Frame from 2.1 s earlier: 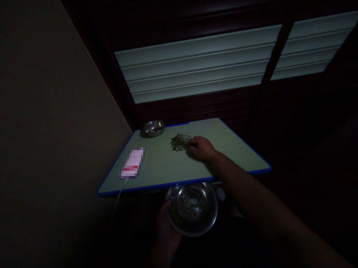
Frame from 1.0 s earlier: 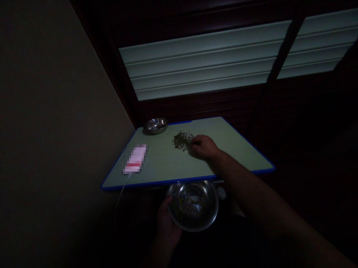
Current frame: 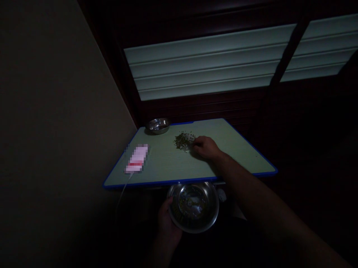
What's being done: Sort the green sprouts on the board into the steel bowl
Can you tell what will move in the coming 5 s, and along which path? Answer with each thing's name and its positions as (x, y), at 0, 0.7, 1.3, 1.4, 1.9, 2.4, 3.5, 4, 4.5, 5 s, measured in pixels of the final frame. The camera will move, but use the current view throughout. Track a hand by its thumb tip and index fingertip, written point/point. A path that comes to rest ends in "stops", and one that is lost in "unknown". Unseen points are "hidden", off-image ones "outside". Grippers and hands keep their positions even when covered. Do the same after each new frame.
clear plastic scraper: (191, 146) (189, 149) (189, 151) (189, 151) (188, 158) (190, 169) (189, 168) (186, 153) (190, 144) (192, 141)
right hand: (195, 147)/(192, 147) (194, 149)/(191, 149) (196, 150)/(189, 146) (196, 150)/(189, 147) (191, 156)/(187, 152) (187, 167)/(187, 163) (187, 167)/(185, 163) (190, 152)/(189, 150) (193, 146)/(192, 145) (197, 143)/(195, 142)

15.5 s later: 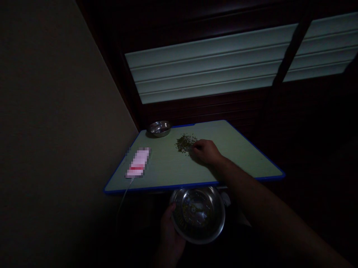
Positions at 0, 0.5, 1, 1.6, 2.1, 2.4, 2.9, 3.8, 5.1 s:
clear plastic scraper: (191, 149) (191, 148) (188, 149) (187, 151) (187, 152) (187, 154) (188, 156) (188, 163) (194, 174)
right hand: (194, 149)/(192, 149) (193, 149)/(191, 149) (192, 150)/(189, 149) (190, 151)/(187, 150) (190, 152)/(188, 151) (190, 153)/(188, 152) (190, 155)/(189, 155) (189, 158)/(190, 160) (191, 171)/(189, 169)

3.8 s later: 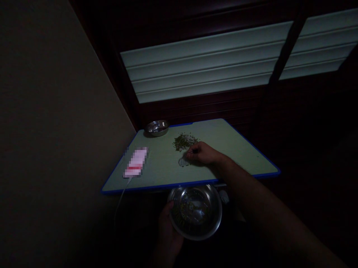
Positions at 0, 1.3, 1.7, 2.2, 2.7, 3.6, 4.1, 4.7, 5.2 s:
clear plastic scraper: (186, 162) (192, 173) (193, 177) (188, 165) (189, 151) (186, 147) stops
right hand: (187, 157)/(187, 159) (188, 170)/(186, 167) (190, 174)/(190, 172) (188, 158)/(190, 158) (193, 154)/(192, 151) (190, 149)/(188, 149) stops

